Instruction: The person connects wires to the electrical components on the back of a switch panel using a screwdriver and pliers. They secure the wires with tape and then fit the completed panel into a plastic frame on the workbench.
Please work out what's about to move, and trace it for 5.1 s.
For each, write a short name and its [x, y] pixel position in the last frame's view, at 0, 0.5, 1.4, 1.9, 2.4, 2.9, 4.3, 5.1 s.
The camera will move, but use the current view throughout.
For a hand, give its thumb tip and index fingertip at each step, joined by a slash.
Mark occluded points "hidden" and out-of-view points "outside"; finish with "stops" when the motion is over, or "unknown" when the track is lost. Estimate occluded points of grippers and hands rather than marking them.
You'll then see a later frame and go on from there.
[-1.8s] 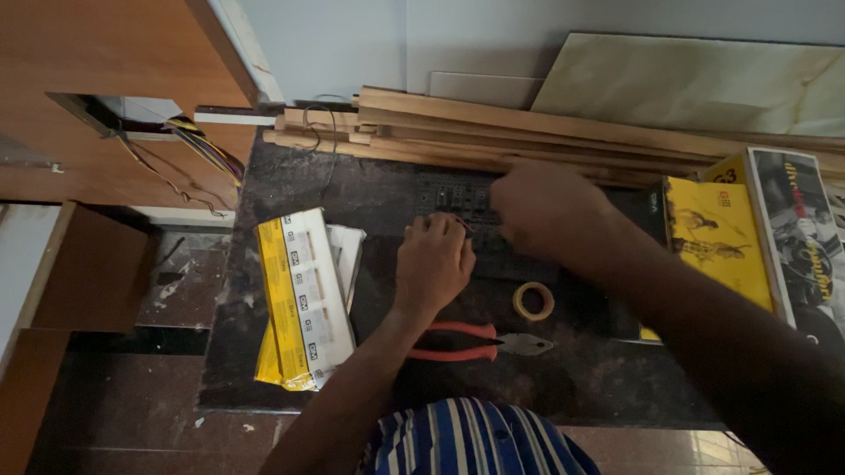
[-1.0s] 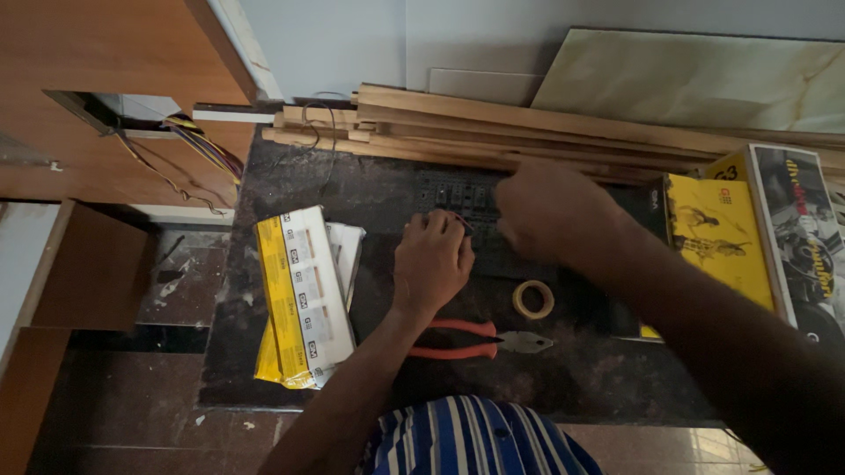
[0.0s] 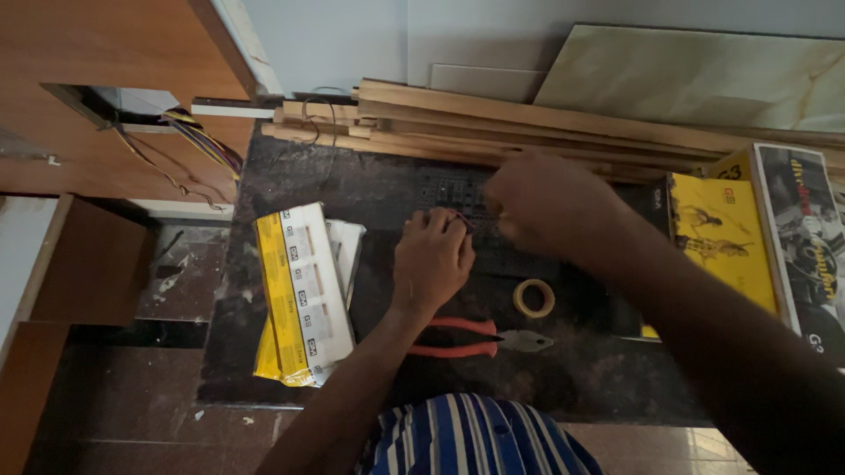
short red wire: hidden hidden hidden hidden hidden [394, 224] [319, 115] [319, 115]
left hand: [468, 240]/[460, 233] [467, 239]/[459, 233] [469, 238]/[462, 230] [466, 238]/[459, 229] [458, 240]/[455, 228] [387, 179]/[395, 190] [475, 233]/[464, 203] [487, 248]/[472, 216]
right hand: [510, 221]/[509, 219] [508, 225]/[508, 215] [481, 224]/[486, 222] [495, 215]/[498, 204] [486, 224]/[490, 218] [506, 208]/[504, 203] [503, 218]/[518, 202] [509, 217]/[528, 198]

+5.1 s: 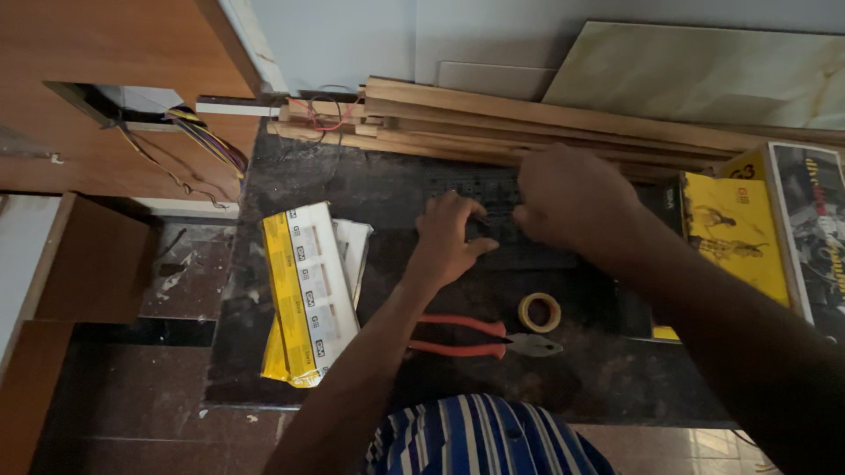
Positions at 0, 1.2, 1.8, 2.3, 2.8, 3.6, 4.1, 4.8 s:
yellow screwdriver: hidden hidden hidden hidden hidden [561, 196] [544, 204] hidden
left hand: [495, 248]/[480, 215] [481, 221]/[476, 219] [479, 219]/[474, 212] [481, 212]/[475, 214] [434, 210]/[437, 211] [475, 214]/[478, 186] [521, 235]/[517, 213] [525, 233]/[514, 214]
right hand: [520, 218]/[540, 198] [502, 207]/[509, 200] [481, 225]/[480, 213] [499, 202]/[501, 194] [513, 200]/[514, 196] [559, 212]/[565, 197] [558, 210]/[566, 201] [534, 220]/[535, 201]

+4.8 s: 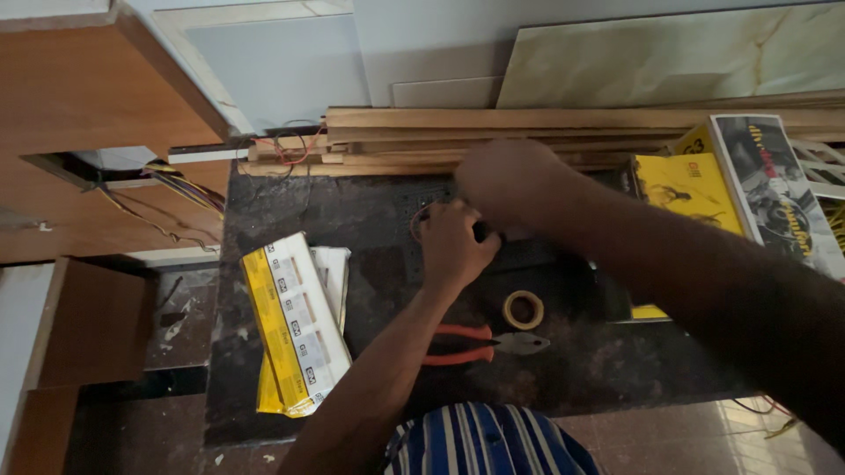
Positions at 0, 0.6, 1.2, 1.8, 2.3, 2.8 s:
black switch panel: [504, 244] [504, 244] [504, 244] [504, 244] [504, 244] [507, 221]
yellow screwdriver: hidden hidden hidden [542, 165] [567, 242] [603, 205]
left hand: [495, 236]/[482, 220] [497, 234]/[480, 228] [485, 229]/[477, 221] [486, 246]/[465, 183] [491, 268]/[457, 217] [485, 273]/[447, 206]
right hand: [492, 225]/[492, 206] [492, 223]/[493, 213] [487, 222]/[491, 212] [573, 185]/[571, 178] [554, 265]/[559, 269] [542, 240]/[548, 248]

